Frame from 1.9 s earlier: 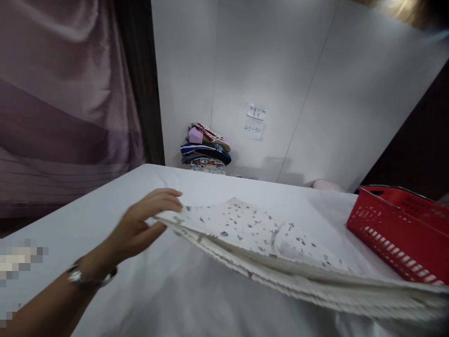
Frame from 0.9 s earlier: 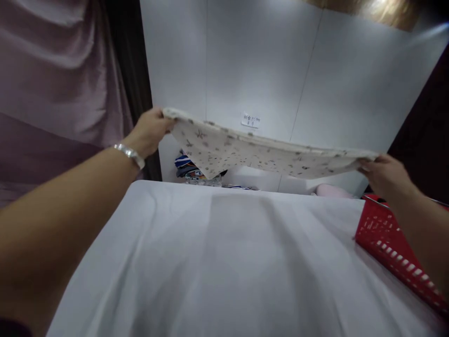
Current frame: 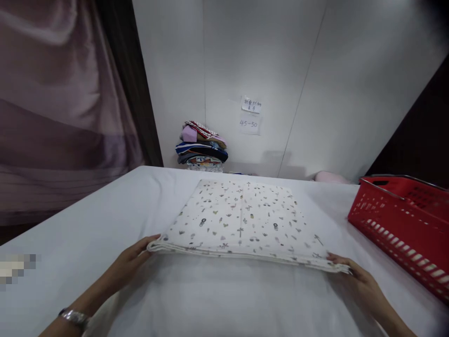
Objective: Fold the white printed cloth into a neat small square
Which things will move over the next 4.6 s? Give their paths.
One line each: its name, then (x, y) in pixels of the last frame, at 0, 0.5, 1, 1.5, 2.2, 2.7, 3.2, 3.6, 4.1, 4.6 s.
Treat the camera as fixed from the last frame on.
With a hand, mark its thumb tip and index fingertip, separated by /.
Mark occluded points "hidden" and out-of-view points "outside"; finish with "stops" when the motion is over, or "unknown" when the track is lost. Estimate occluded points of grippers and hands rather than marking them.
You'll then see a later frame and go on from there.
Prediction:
left hand: (159, 249)/(165, 240) (163, 272)/(175, 256) (228, 260)/(237, 261) (232, 267)/(237, 273) (243, 243)/(243, 237) (241, 226)/(239, 215) (243, 230)/(243, 219) (242, 230)/(245, 220) (243, 234)/(247, 219) (242, 236)/(248, 222)
right hand: (334, 271)/(329, 265) (338, 280)/(325, 265) (298, 267)/(285, 259) (294, 270)/(280, 265) (261, 247)/(254, 242) (245, 222)/(246, 212) (236, 200)/(238, 196) (235, 191)/(238, 186) (257, 191)/(260, 188) (270, 190)/(272, 187)

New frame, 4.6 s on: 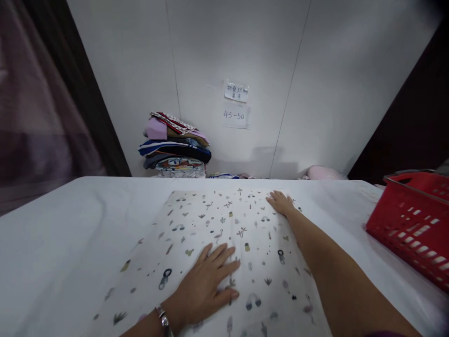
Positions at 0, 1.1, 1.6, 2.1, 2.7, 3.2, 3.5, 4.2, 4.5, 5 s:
white printed cloth: (230, 243) (230, 243) (231, 251) (235, 261) (239, 262) stops
left hand: (235, 296)/(242, 263) outside outside outside outside outside outside outside outside outside
right hand: (267, 197)/(269, 193) (369, 318)/(361, 287) (383, 315)/(372, 284) outside/(379, 320) outside outside outside outside outside outside

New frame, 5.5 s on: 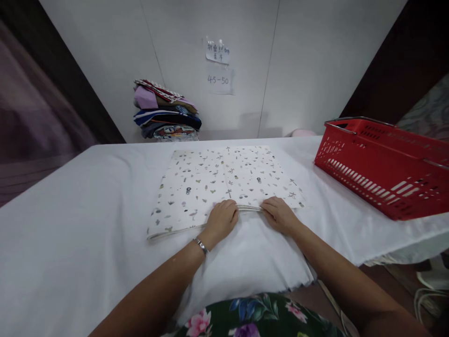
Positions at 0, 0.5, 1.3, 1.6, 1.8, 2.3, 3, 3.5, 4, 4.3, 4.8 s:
left hand: (236, 212)/(237, 214) (235, 212)/(239, 213) (248, 215)/(250, 217) (246, 213)/(249, 214) (245, 213)/(249, 214) (248, 217)/(251, 217) (226, 220)/(229, 222) (200, 229)/(204, 230) (197, 229)/(204, 229) (216, 220)/(219, 222) (223, 223)/(225, 227)
right hand: (264, 212)/(259, 209) (264, 205)/(260, 202) (264, 207)/(259, 204) (262, 214)/(257, 208) (261, 211)/(258, 208) (259, 214)/(254, 208) (255, 217)/(253, 217) (253, 218)/(253, 219) (237, 219)/(229, 217) (235, 215)/(227, 215) (236, 219)/(228, 216)

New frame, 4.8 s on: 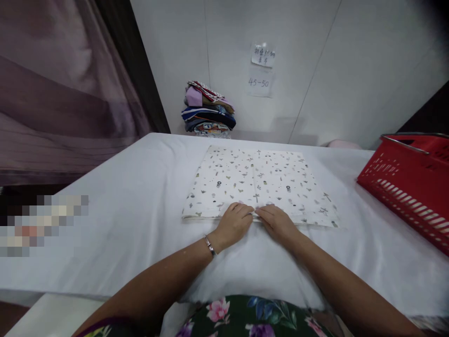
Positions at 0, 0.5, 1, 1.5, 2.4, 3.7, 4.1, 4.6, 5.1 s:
white printed cloth: (255, 181) (254, 180) (254, 183) (255, 183) (252, 181) (243, 178) (243, 179) (249, 185) (251, 188)
left hand: (249, 218)/(250, 223) (250, 219)/(251, 221) (226, 221)/(233, 218) (183, 219)/(189, 213) (248, 228)/(255, 211) (247, 224)/(254, 215) (248, 224)/(254, 215) (243, 222)/(250, 215) unknown
right hand: (261, 218)/(253, 214) (266, 219)/(257, 212) (270, 222)/(257, 217) (268, 222)/(255, 216) (265, 219)/(258, 212) (336, 215)/(341, 218) (335, 216)/(344, 221) (333, 218)/(340, 221) (336, 218)/(335, 214)

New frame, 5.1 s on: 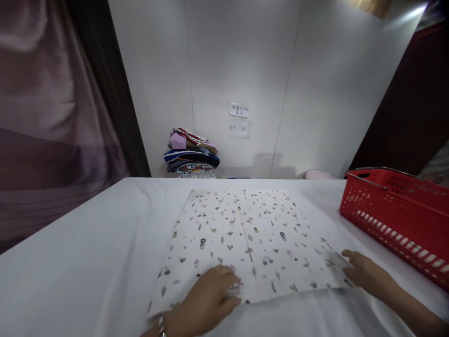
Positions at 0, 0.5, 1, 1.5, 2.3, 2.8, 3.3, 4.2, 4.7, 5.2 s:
white printed cloth: (242, 234) (242, 234) (242, 234) (242, 234) (242, 234) (242, 234) (242, 234) (242, 234) (242, 234) (248, 227)
right hand: (339, 265)/(337, 260) (243, 217)/(241, 211) (234, 198)/(234, 194) (231, 198)/(231, 194) (266, 196)/(267, 193) (272, 196)/(273, 192) (271, 205)/(270, 198) (264, 234)/(263, 223) (264, 279)/(254, 262) (261, 291)/(252, 287)

